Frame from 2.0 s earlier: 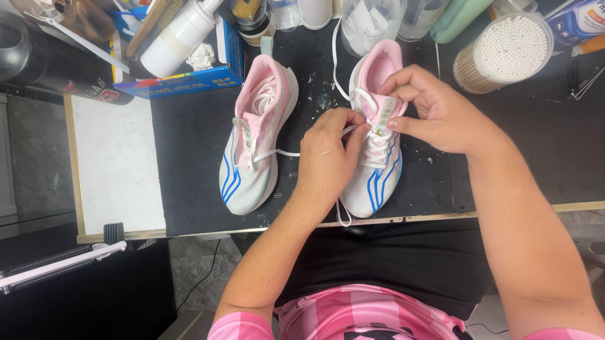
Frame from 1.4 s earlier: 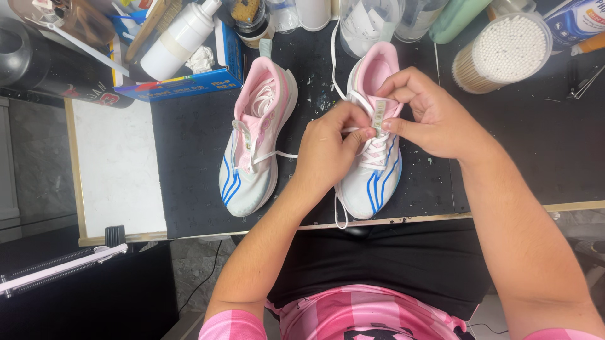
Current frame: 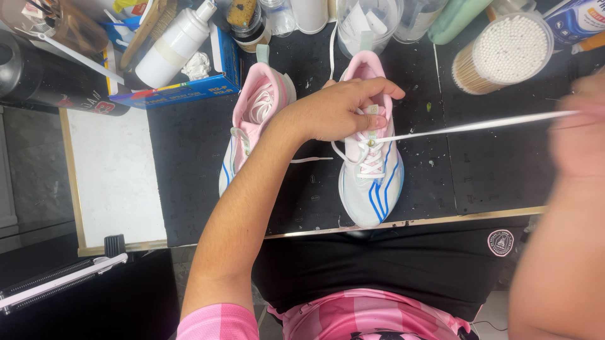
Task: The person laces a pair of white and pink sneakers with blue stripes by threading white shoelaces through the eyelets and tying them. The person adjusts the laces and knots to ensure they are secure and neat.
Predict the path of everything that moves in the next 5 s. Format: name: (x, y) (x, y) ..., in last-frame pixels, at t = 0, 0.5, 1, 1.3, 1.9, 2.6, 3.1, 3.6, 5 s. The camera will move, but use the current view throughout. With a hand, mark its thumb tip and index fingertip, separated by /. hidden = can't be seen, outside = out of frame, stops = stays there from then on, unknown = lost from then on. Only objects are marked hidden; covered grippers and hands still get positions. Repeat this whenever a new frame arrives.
white and pink sneaker with blue stripes, fully laced: (371, 144) (374, 141) (380, 142) (380, 143) (377, 150) (381, 143) (377, 148) (383, 147) (378, 144)
white shoelace: hidden hidden (415, 140) (389, 147) (384, 154) (393, 145) (388, 146) (395, 143) (390, 142)
left hand: (384, 122)/(399, 94) (384, 121)/(396, 92) (374, 132)/(404, 92) (374, 135)/(407, 94) (380, 135)/(406, 103) (389, 120)/(408, 90) (391, 131)/(404, 107) (385, 140)/(411, 107) (389, 127)/(397, 101)

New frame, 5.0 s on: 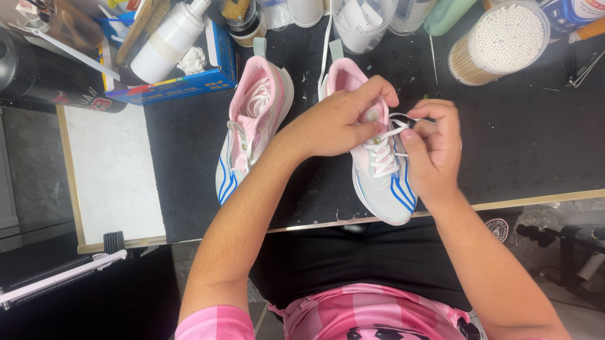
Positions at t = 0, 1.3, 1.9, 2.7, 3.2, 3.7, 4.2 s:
white shoelace: (386, 142) (376, 142) (379, 145) (375, 146) (377, 149) (381, 141) (329, 116)
left hand: (384, 127)/(392, 100) (367, 129)/(367, 109) (370, 137)/(367, 112) (369, 135)/(372, 120) (372, 137)/(371, 131) (355, 114)/(358, 107) (21, 26)/(48, 32)
right hand: (408, 132)/(416, 120) (390, 135)/(399, 123) (393, 130)/(404, 116) (385, 129)/(389, 118) (385, 129)/(380, 116) (386, 128)/(381, 120) (385, 124)/(381, 123)

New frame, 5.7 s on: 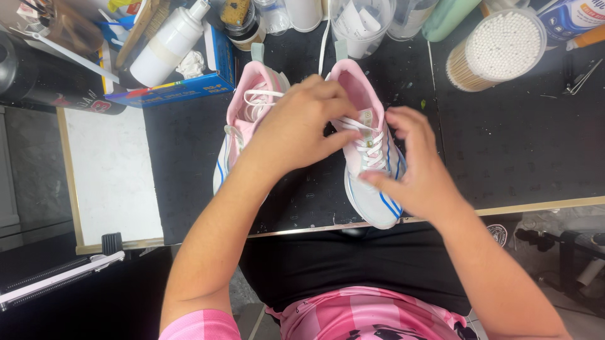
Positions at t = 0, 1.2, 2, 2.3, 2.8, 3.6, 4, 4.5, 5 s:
white and pink sneaker with blue stripes, fully laced: (368, 147) (365, 137) (365, 133) (366, 130) (367, 126) (346, 139) (362, 142) stops
white shoelace: (365, 140) (381, 132) (381, 132) (381, 132) (381, 132) (344, 139) (327, 135) (325, 140) (319, 131)
left hand: (356, 133)/(354, 118) (367, 112)/(340, 125) (355, 112)/(342, 98) (356, 110)/(339, 104) (363, 126)/(351, 102) (354, 111)/(352, 95) (329, 77)/(321, 71) (313, 94)/(320, 71) (330, 91)/(325, 82)
right hand: (365, 177)/(389, 116) (373, 176)/(393, 112) (372, 175)/(395, 112) (373, 175)/(395, 114) (370, 170)/(400, 111) (344, 223)/(385, 149) (352, 230)/(388, 154) (381, 132)/(376, 117) (319, 135)/(324, 106)

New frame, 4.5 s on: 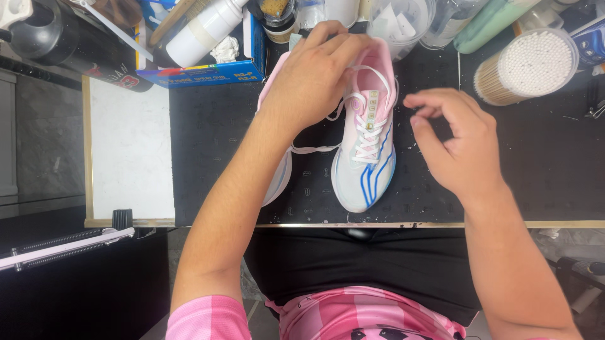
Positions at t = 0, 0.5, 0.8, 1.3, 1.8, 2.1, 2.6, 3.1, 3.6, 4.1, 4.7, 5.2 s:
white shoelace: (364, 120) (356, 113) (352, 111) (368, 117) (397, 113) (395, 107) (402, 113) (401, 114) (402, 122) (401, 124) (405, 109) (419, 77)
left hand: (351, 76)/(365, 52) (365, 77)/(362, 68) (376, 61)/(360, 65) (386, 78)/(386, 76) (303, 101)/(303, 87) (278, 78)/(277, 65) (228, 37)/(225, 26) (113, 42)/(166, 33) (339, 120)/(342, 103) (362, 139)/(363, 125) (419, 112)/(422, 99) (407, 29)/(415, 27)
right hand: (416, 121)/(414, 105) (350, 120)/(361, 90) (356, 116)/(359, 109) (373, 136)/(383, 112) (433, 112)/(449, 103) (492, 96)/(493, 85) (604, 130)/(598, 122) outside (539, 142)/(531, 132) (448, 162)/(459, 148) (452, 85)/(444, 59) (413, 107)/(417, 75)

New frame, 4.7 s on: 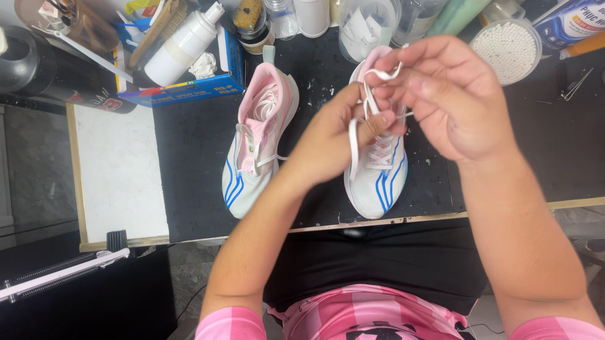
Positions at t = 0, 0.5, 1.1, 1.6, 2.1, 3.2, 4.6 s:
white and pink sneaker with blue stripes, fully laced: (377, 139) (377, 139) (377, 139) (375, 142) (377, 141) (377, 141) (419, 127)
white and pink sneaker with blue stripes, partly laced: (258, 140) (258, 140) (258, 140) (258, 140) (258, 140) (258, 140) (298, 85)
white shoelace: (378, 113) (376, 82) (396, 81) (397, 105) (381, 104) (380, 111) outside
left hand: (395, 114)/(397, 101) (366, 40)/(376, 37) (371, 13)/(369, 4) (385, 109)/(391, 103) (354, 84)/(356, 57) (362, 104)/(360, 92) (309, 175)/(277, 114)
right hand: (424, 85)/(413, 61) (391, 109)/(391, 78) (411, 79)/(409, 68) (410, 89)/(416, 79) (393, 109)/(385, 99) (381, 113)/(378, 100) (384, 135)/(428, 94)

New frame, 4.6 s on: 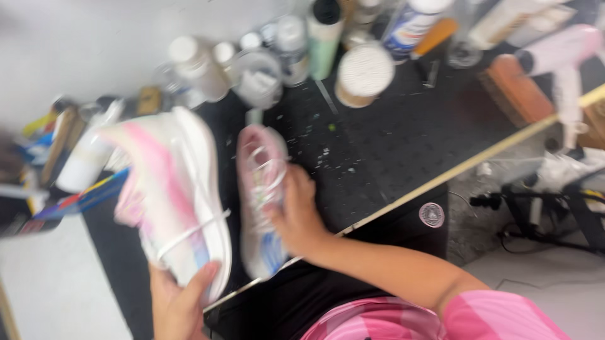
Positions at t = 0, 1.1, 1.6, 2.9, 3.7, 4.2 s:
white and pink sneaker with blue stripes, fully laced: (263, 203) (201, 260) stops
white and pink sneaker with blue stripes, partly laced: (177, 200) (281, 200) (287, 200) (273, 197) (273, 193) (268, 193)
clear drinking glass: hidden outside outside (353, 293) (382, 308) (386, 271)
left hand: (214, 268)/(173, 227) (271, 236)/(229, 198) (293, 226)/(247, 182) (307, 205)/(242, 190) (306, 205)/(240, 190) (297, 199)/(225, 181)
right hand: (268, 206)/(282, 164) (600, 46)/outside outside (385, 290)/(364, 279) (386, 306)/(355, 288) (449, 297)/(399, 209)

